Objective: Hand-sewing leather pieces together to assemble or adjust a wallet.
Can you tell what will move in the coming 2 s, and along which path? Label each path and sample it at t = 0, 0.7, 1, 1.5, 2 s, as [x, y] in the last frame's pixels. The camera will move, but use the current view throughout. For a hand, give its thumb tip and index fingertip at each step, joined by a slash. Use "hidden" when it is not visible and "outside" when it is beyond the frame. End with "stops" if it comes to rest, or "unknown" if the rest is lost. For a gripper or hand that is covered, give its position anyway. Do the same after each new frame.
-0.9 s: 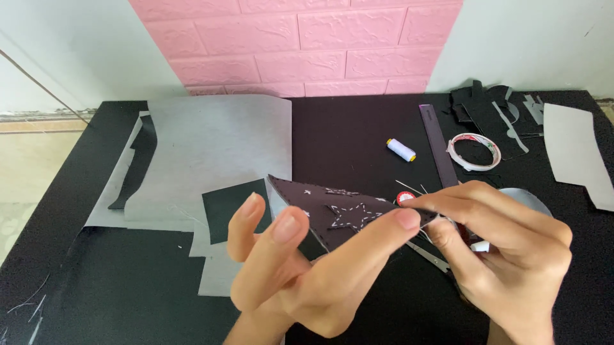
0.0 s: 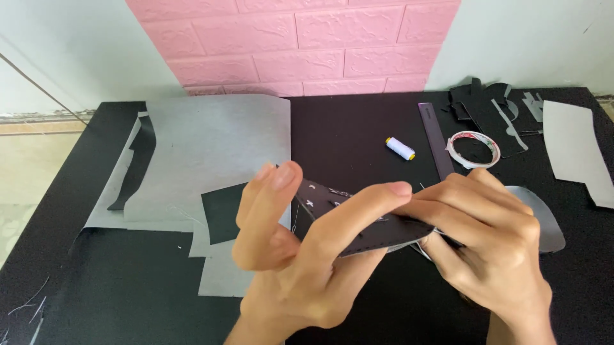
left hand: [376, 245]/[378, 215] [372, 206]/[371, 221] [382, 208]/[378, 217] [373, 213]/[386, 223] [379, 208]/[384, 220]
right hand: [418, 208]/[396, 209] [419, 211]/[399, 207] [424, 203]/[403, 205] [437, 210]/[412, 212] [434, 204]/[414, 208]

